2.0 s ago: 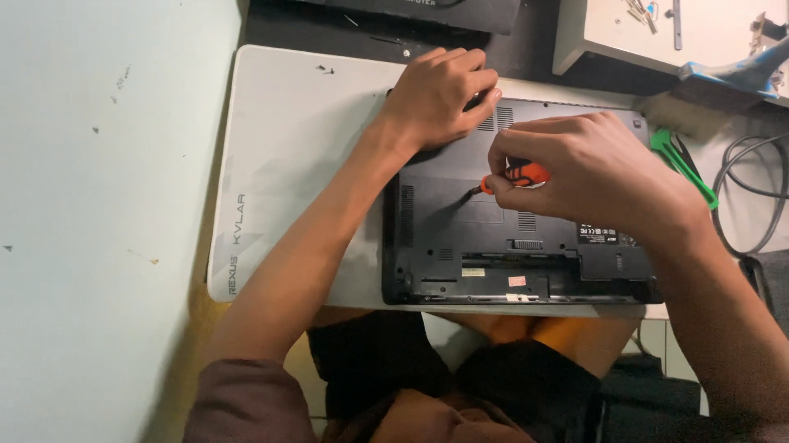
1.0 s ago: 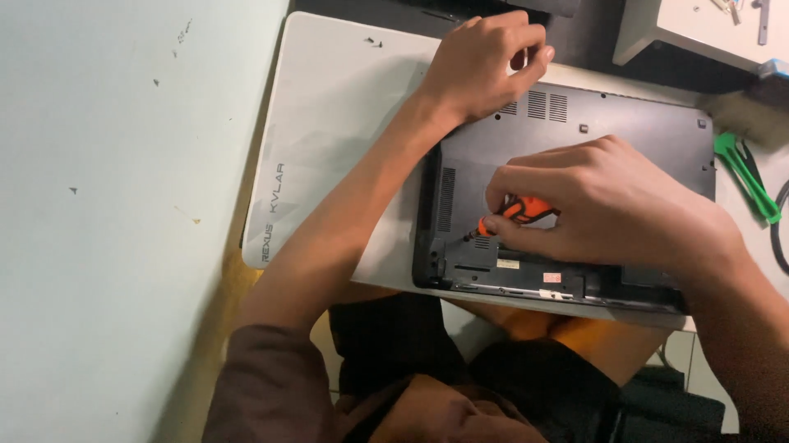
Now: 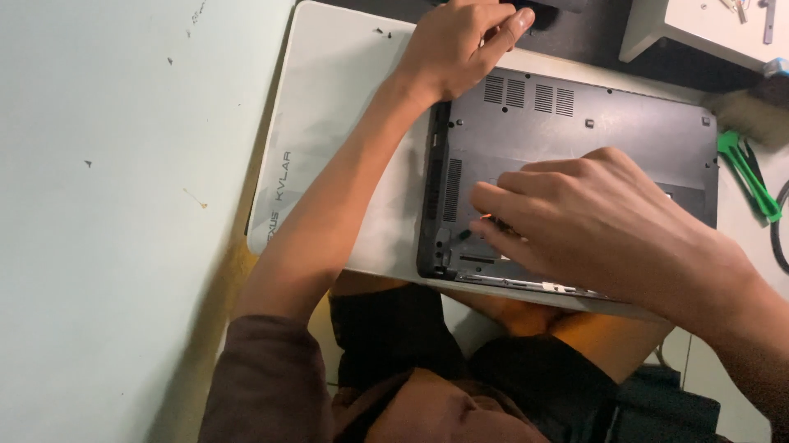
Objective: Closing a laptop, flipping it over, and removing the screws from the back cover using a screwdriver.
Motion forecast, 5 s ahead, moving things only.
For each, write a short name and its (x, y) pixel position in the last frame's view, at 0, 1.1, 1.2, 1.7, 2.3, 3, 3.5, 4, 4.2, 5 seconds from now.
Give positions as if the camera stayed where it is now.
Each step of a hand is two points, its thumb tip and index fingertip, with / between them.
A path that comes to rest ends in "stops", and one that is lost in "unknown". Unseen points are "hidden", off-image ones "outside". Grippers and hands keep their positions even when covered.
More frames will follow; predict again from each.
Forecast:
orange and black screwdriver: (497, 225) (452, 243) (458, 242) (455, 248) (508, 179) (571, 98) (505, 107) (578, 119) outside (741, 255)
left hand: (524, 19)/(494, 52) (521, 34)/(498, 54) (519, 35)/(500, 55) (517, 33)/(499, 58) (521, 31)/(501, 56) outside/(504, 43) outside/(510, 43) outside/(512, 47) (534, 9)/(523, 55) (626, 122)/(595, 95)
right hand: (488, 217)/(508, 215) (472, 243)/(470, 229) (468, 248)/(468, 227) (459, 258)/(457, 234) (453, 260)/(463, 260) (558, 98)/(565, 84) (503, 105)/(506, 96) (569, 117)/(577, 114) outside (736, 256)/(752, 237)

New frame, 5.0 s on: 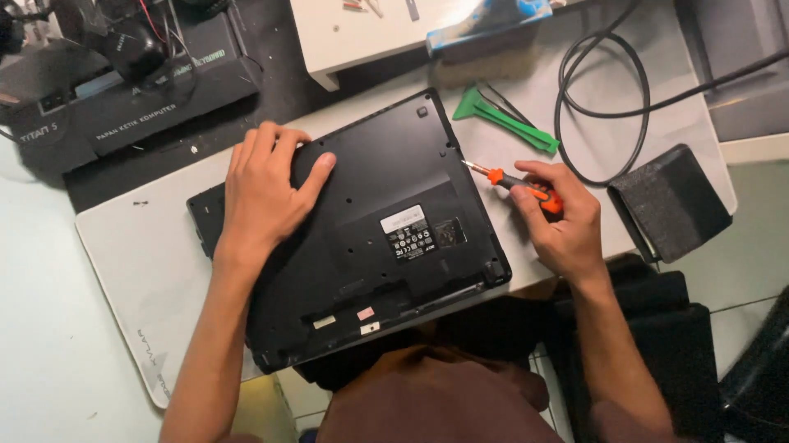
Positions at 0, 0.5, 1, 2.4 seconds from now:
orange and black screwdriver: (515, 185) (528, 196) (575, 288) (531, 265)
left hand: (336, 156)/(305, 145) (405, 112)/(386, 113) (406, 120)/(392, 117) (402, 115)/(388, 110)
right hand: (512, 188)/(515, 164) (532, 195)/(534, 177) (568, 279)/(577, 282) (533, 277)/(547, 256)

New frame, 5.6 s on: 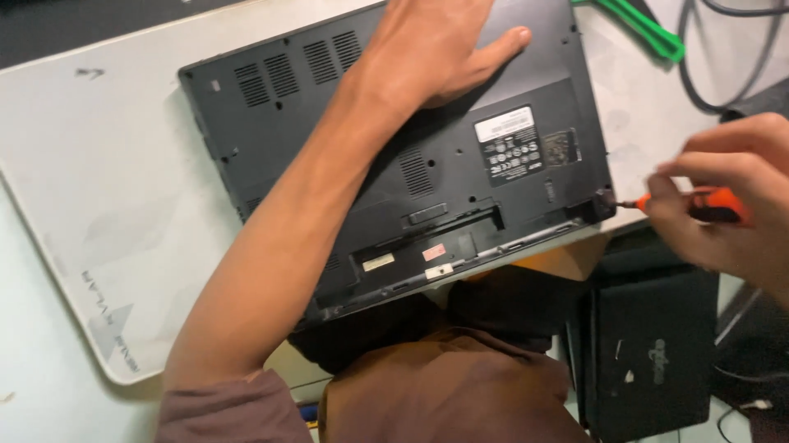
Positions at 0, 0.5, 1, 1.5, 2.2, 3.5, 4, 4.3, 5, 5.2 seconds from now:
orange and black screwdriver: (684, 204) (679, 181) (650, 180) (691, 174) (702, 188) hidden hidden hidden hidden (704, 197)
left hand: (518, 31)/(478, 4) (507, 22)/(450, 54) (514, 20)/(460, 50) (541, 8)/outside outside (596, 194)/(636, 148) (608, 232)/(635, 177) (596, 226)/(624, 185) (591, 227)/(638, 186) (599, 224)/(639, 188)
right hand: (662, 182)/(674, 160) (658, 173)/(678, 167) (642, 159)/(661, 149) (676, 194)/(695, 140) (679, 203)/(694, 158) (667, 183)/(690, 176) (688, 210)/(696, 196) (695, 213)/(715, 197) (688, 188)/(726, 181) (671, 205)/(717, 173)

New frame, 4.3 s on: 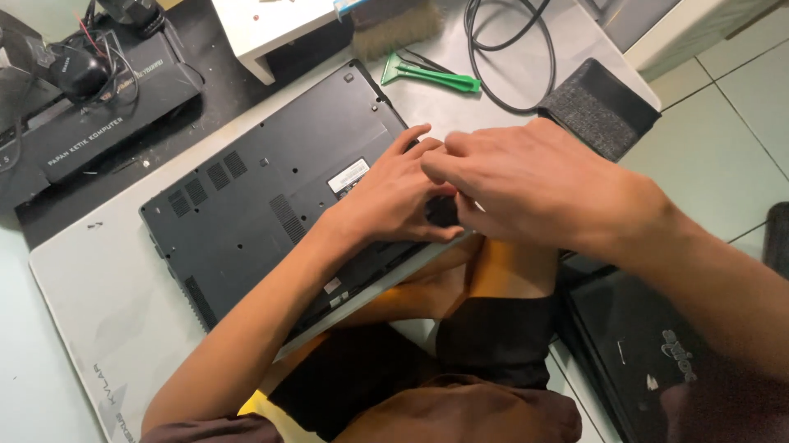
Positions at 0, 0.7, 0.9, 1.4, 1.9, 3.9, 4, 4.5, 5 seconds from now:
black laptop: (293, 207) (293, 207) (293, 207) (293, 207) (293, 207) (293, 207) (293, 207) (287, 210) (321, 234)
orange and black screwdriver: hidden hidden (472, 178) (462, 177) (501, 154) (130, 228) (129, 206) (226, 156) (284, 219)
left hand: (453, 231)/(456, 193) (449, 233)/(457, 189) (449, 229)/(458, 191) (449, 226)/(454, 191) (460, 221)/(459, 188) outside outside (243, 389)/(192, 344) (185, 367)/(150, 329)
right hand: (468, 192)/(465, 176) (450, 178)/(474, 162) (452, 193)/(471, 160) (466, 191)/(448, 165) (481, 162)/(498, 151) (126, 222)/(135, 212) (124, 197)/(128, 185) (219, 133)/(217, 132) (288, 199)/(284, 201)

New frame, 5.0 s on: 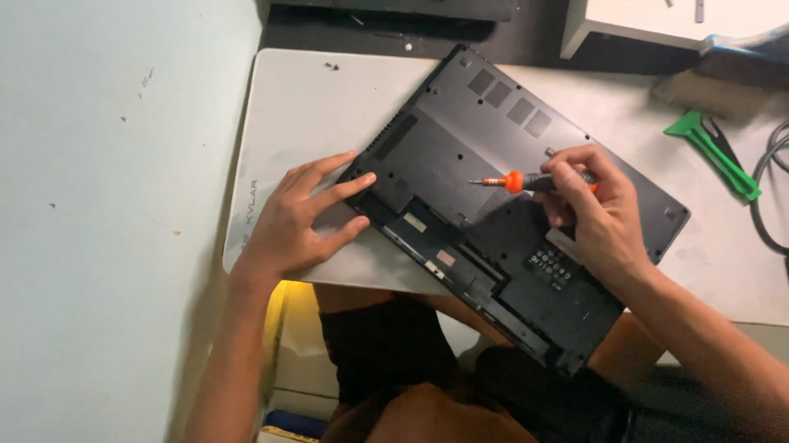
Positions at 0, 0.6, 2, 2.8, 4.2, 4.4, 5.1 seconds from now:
black laptop: (512, 209) (496, 217) (472, 228) (481, 226) (487, 211) stops
orange and black screwdriver: (535, 182) (703, 130) (612, 194) (657, 60) (605, 94) (618, 74) (600, 83)
left hand: (363, 225)/(373, 179) (566, 385)/(603, 342) (433, 201)/(431, 135) (546, 111)/(538, 98) (553, 44)/(552, 68) (550, 26)/(546, 54) (552, 99)/(540, 98)
right hand: (558, 171)/(548, 169) (740, 122)/(723, 124) (632, 195)/(639, 186) (675, 34)/(682, 28) (608, 77)/(655, 84) (609, 94)/(641, 81) (595, 16)/(649, 58)

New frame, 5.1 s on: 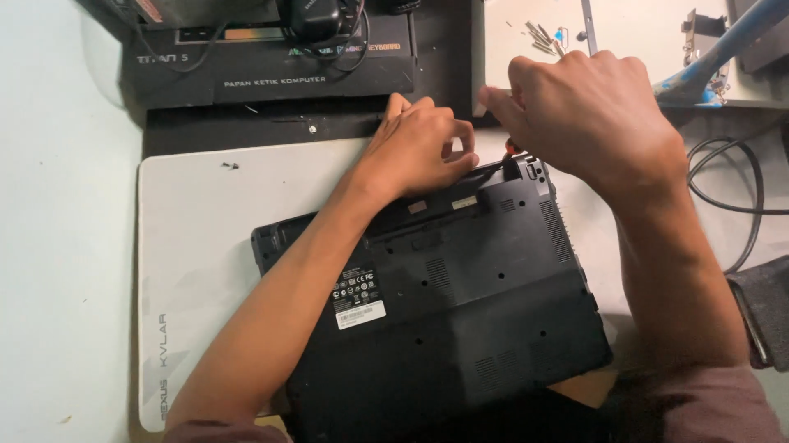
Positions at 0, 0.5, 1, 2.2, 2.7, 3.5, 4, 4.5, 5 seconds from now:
orange and black screwdriver: (513, 145) (513, 138) (519, 126) (516, 115) stops
left hand: (472, 160)/(461, 157) (479, 165)/(469, 160) (478, 160)/(465, 161) (469, 169)/(479, 157) stops
right hand: (494, 86)/(551, 117) (500, 101)/(549, 120) (523, 137)/(507, 110) (479, 122)/(530, 106) (522, 147)/(510, 90) (520, 107)/(534, 104) (488, 129)/(531, 97) (489, 144)/(525, 100) (511, 129)/(523, 101)

